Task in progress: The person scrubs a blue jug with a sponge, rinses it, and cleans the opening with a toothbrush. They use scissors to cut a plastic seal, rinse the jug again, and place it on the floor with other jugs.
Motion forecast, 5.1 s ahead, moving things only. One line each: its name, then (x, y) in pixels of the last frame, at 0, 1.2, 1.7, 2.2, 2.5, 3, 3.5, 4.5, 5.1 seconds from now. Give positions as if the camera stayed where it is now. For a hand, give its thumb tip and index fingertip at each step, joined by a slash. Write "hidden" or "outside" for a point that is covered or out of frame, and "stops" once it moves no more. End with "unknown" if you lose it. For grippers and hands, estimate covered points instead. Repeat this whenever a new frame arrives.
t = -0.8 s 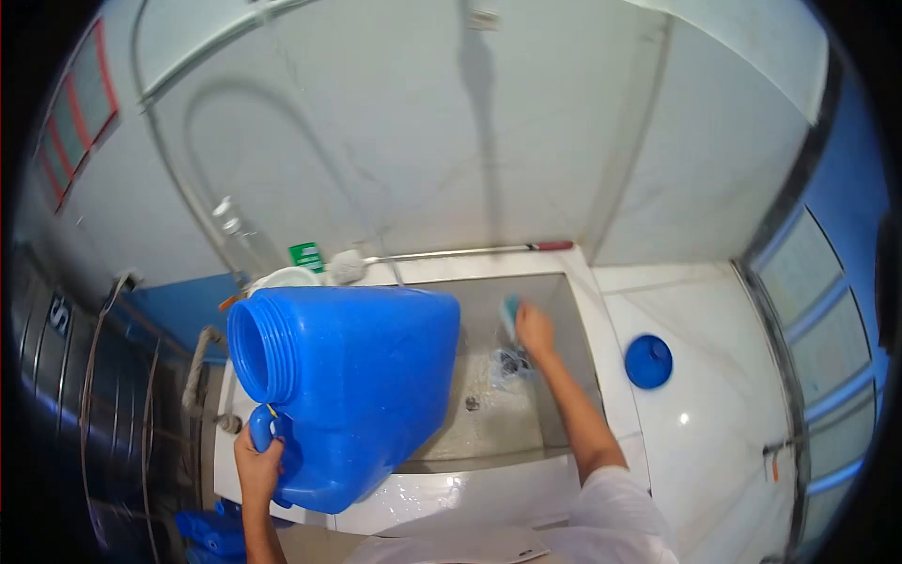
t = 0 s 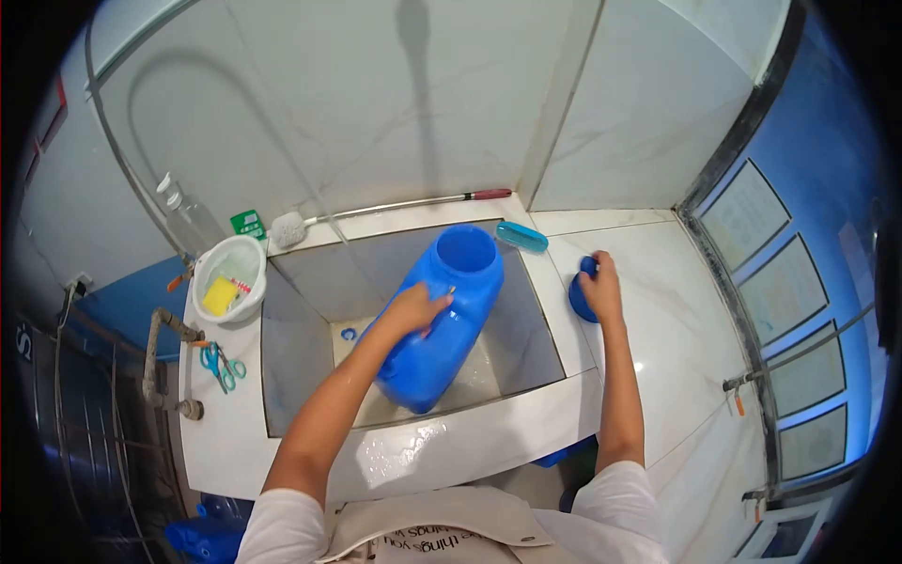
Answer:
blue plastic jug: (434, 321) (438, 307) (447, 304) (456, 313) (412, 333) (376, 367) (386, 351) (416, 360) (213, 545)
large round blue lid: (584, 296) (584, 296) (584, 296) (584, 296) (566, 281) (349, 258) (426, 230) (437, 356) hidden
small blue spout cap: (588, 265) (479, 337) (512, 344) (495, 359) (411, 371) (278, 379) (294, 384) (322, 383) hidden
left hand: (445, 305)/(427, 303) (471, 267)/(471, 273) (491, 270)/(489, 274) (498, 285)/(497, 288) (404, 332)/(401, 333) (343, 378)/(336, 365) (364, 355)/(356, 341) (395, 366)/(393, 353) outside
right hand: (591, 282)/(598, 261) (492, 357)/(480, 334) (523, 323)/(524, 357) (568, 307)/(572, 304) (562, 303)/(558, 289) (364, 276)/(356, 269) (440, 198)/(441, 199) (456, 308)/(496, 290) outside/(266, 501)

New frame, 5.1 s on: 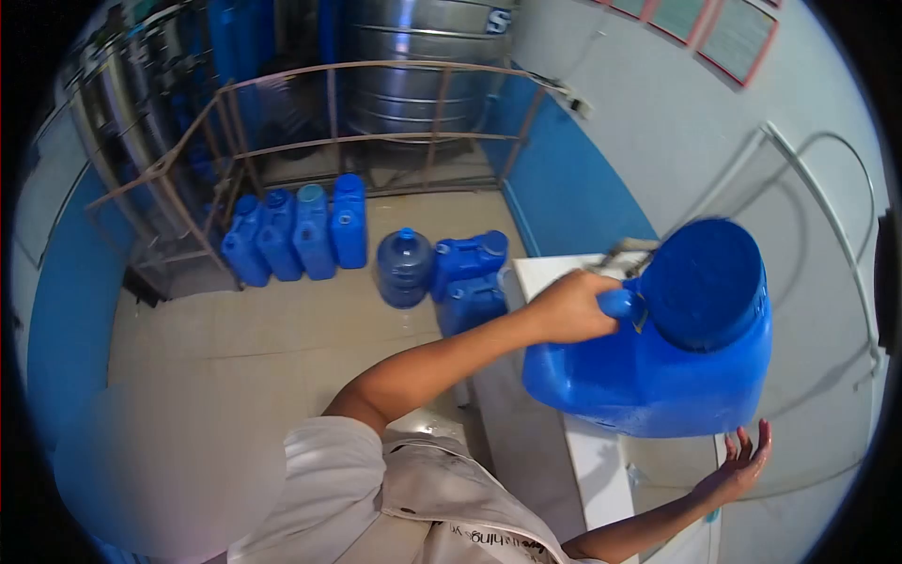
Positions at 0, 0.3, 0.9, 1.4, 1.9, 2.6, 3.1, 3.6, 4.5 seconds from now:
blue plastic jug: (655, 352) (372, 270) (224, 297) (237, 296) (241, 280) (262, 273) (262, 273) hidden hidden
large round blue lid: (703, 283) (284, 190) (200, 224) (222, 235) (231, 223) (311, 187) hidden hidden hidden
blue jug with white plastic seal: (472, 305) (472, 305) (472, 305) (472, 305) (472, 305) (472, 305) (423, 290) (395, 204) (626, 431)
left hand: (616, 328)/(619, 311) (281, 280)/(286, 257) (214, 285)/(209, 284) (233, 285)/(229, 287) (231, 270)/(220, 267) (413, 263)/(418, 263) (441, 264)/(438, 257) (399, 122)/(408, 102) (695, 411)/(689, 401)
right hand: (771, 450)/(771, 425) (598, 297)/(595, 280) (347, 232)/(349, 234) (304, 268)/(311, 270) (325, 288)/(333, 292) (472, 281)/(483, 292) (421, 254)/(422, 255) (594, 315)/(585, 302) (749, 373)/(745, 372)

